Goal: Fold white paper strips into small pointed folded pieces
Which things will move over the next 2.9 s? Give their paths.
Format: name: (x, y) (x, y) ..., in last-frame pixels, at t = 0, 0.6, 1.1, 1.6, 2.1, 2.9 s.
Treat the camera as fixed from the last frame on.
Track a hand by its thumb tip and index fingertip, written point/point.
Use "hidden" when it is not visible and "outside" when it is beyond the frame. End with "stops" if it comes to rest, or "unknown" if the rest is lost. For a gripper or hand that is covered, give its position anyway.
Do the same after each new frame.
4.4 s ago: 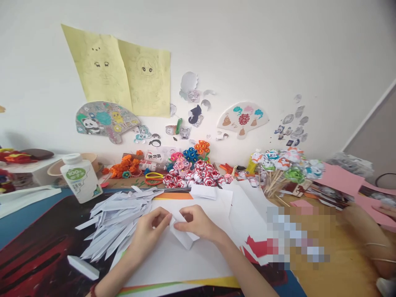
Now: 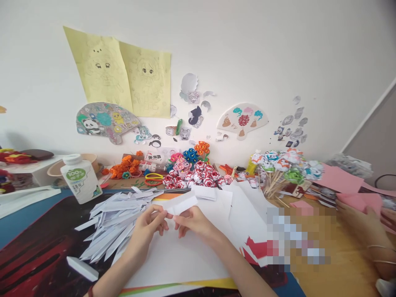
left hand: (167, 210)/(165, 213) (175, 221)/(167, 229) (176, 225)/(166, 233) stops
right hand: (175, 216)/(172, 217) (173, 223)/(174, 223) (177, 230)/(177, 228) (179, 229)/(178, 226) (179, 229)/(179, 226) (180, 226)/(179, 224)

